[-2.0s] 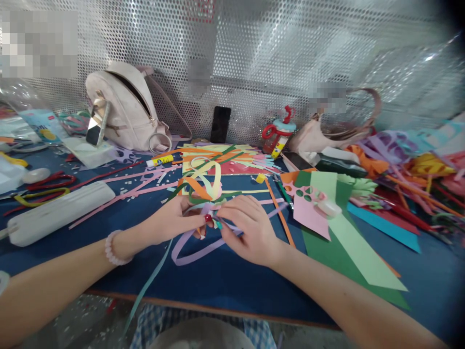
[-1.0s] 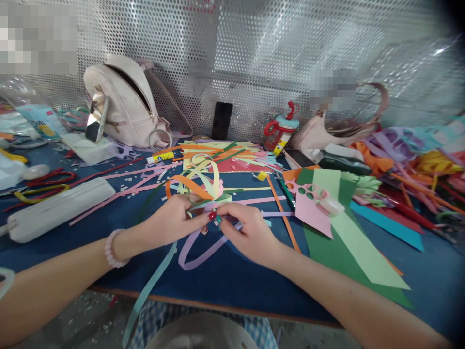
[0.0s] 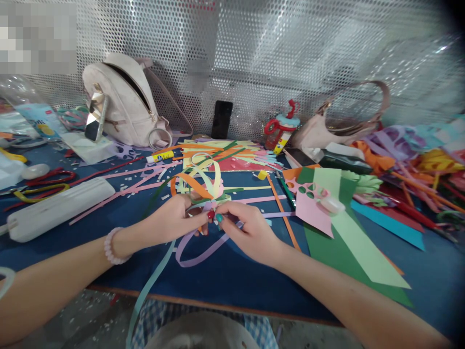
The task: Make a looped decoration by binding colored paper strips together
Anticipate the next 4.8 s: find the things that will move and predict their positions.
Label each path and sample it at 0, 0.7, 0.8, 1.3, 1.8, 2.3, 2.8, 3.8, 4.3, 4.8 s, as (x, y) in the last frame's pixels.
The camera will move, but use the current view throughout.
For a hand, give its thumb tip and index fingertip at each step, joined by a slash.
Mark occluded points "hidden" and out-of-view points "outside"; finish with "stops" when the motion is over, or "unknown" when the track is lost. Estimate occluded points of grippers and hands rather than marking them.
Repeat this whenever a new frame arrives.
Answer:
left hand: (216, 219)/(213, 219) (218, 221)/(213, 225) (217, 225)/(214, 227) (211, 213)/(217, 204) (211, 215)/(212, 215) (213, 215)/(211, 220) (214, 217)/(210, 221) (213, 218)/(211, 222) (206, 220)/(206, 225) (208, 217)/(206, 221)

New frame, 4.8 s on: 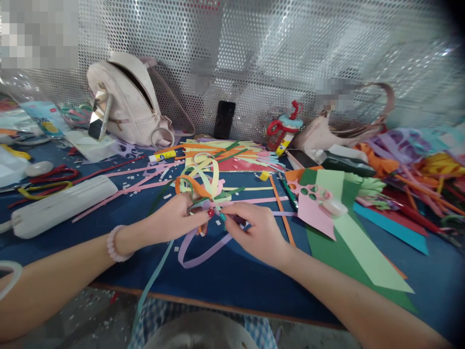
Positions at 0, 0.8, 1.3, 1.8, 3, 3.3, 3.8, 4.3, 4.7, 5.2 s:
left hand: (211, 216)/(209, 221) (216, 218)/(211, 218) (211, 215)/(206, 222) (207, 209)/(207, 213) (210, 200)/(205, 215) (212, 202)/(197, 222) (213, 205)/(205, 226) (214, 209)/(208, 228) (213, 209)/(208, 228) (209, 204)/(209, 207)
right hand: (229, 216)/(220, 219) (227, 220)/(218, 225) (227, 219)/(216, 223) (234, 210)/(230, 210) (230, 208)/(227, 205) (228, 207)/(228, 203) (230, 207)/(230, 206) stops

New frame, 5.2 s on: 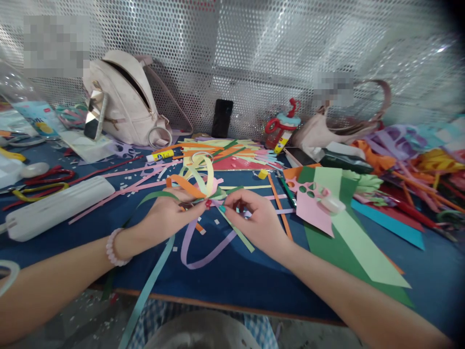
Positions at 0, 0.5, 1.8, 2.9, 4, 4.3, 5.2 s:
bundle of looped colored paper strips: (206, 197) (194, 182) (177, 164) (190, 173) (199, 182) (206, 191) (205, 192)
long pink paper strip: (277, 197) (240, 201) (311, 175) (240, 179) (234, 239) (225, 290) (225, 295)
orange paper strip: (282, 210) (294, 246) (274, 210) stops
left hand: (207, 203)/(207, 207) (200, 187)/(197, 204) (183, 163)/(186, 175) (196, 177)/(203, 185) (204, 192)/(205, 180) (211, 206)/(212, 196) (207, 204)/(211, 199)
right hand: (228, 207)/(226, 207) (242, 190)/(237, 189) (313, 152)/(328, 150) (250, 194)/(257, 207) (224, 237)/(231, 237) (255, 184)/(216, 219) (219, 219)/(219, 228)

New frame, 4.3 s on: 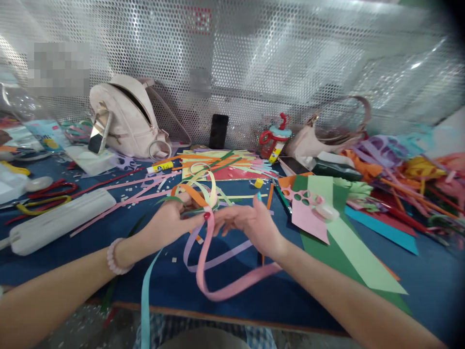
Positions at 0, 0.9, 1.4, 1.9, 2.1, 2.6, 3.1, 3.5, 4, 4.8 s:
bundle of looped colored paper strips: (203, 202) (202, 202) (206, 204) (206, 205) (206, 206) (205, 205) (205, 208) (205, 210) stops
long pink paper strip: (222, 295) (223, 302) (231, 308) (237, 313) (237, 313) (239, 314) (238, 316) (240, 317) stops
left hand: (209, 215)/(209, 206) (205, 214)/(208, 209) (208, 217)/(205, 213) (209, 218)/(208, 214) (208, 219)/(206, 219) (212, 217)/(214, 214) (211, 222)/(212, 220) (209, 223)/(211, 222) (209, 223)/(217, 219) (213, 228)/(215, 219)
right hand: (248, 195)/(213, 228) (216, 228)/(216, 237) (214, 229)/(216, 237) (215, 232)/(219, 241) (215, 233)/(219, 242) (214, 232)/(218, 242) (214, 236)/(220, 244) (213, 236)/(223, 245) (212, 236)/(221, 247) (213, 240)/(219, 250)

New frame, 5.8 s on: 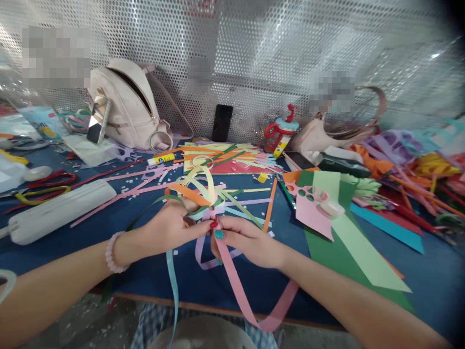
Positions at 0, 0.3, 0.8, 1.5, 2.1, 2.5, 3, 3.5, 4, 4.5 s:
long pink paper strip: (255, 322) (257, 322) (257, 323) (257, 322) (256, 323) (256, 322) (255, 321) (255, 322) (252, 317) (243, 301)
left hand: (210, 221)/(206, 223) (205, 220)/(202, 224) (207, 220)/(204, 223) (207, 218)/(196, 228) (203, 220)/(199, 226) (206, 218)/(199, 225) (206, 222)/(203, 223) (205, 224)/(199, 225) (198, 222)/(198, 223) (216, 225)/(213, 221)

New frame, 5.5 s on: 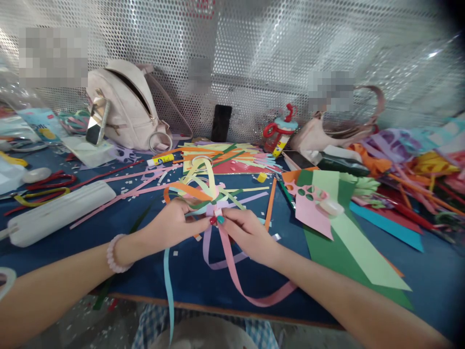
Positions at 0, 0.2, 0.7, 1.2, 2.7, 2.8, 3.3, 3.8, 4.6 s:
long pink paper strip: (248, 300) (245, 295) (239, 292) (234, 290) (241, 282) (240, 282) (261, 271) (253, 269) (252, 271)
left hand: (212, 220)/(212, 223) (212, 217)/(206, 225) (208, 221)/(211, 227) (210, 223)/(205, 231) (211, 211)/(207, 220) (210, 211)/(205, 220) (213, 214)/(211, 216) (211, 217)/(212, 225) (210, 220)/(208, 227)
right hand: (220, 219)/(233, 233) (222, 217)/(235, 235) (220, 224)/(220, 226) (223, 226)/(219, 228) (227, 216)/(225, 226) (220, 221)/(219, 228) (226, 216)/(236, 218) (224, 211)/(227, 212) (226, 213)/(229, 215)

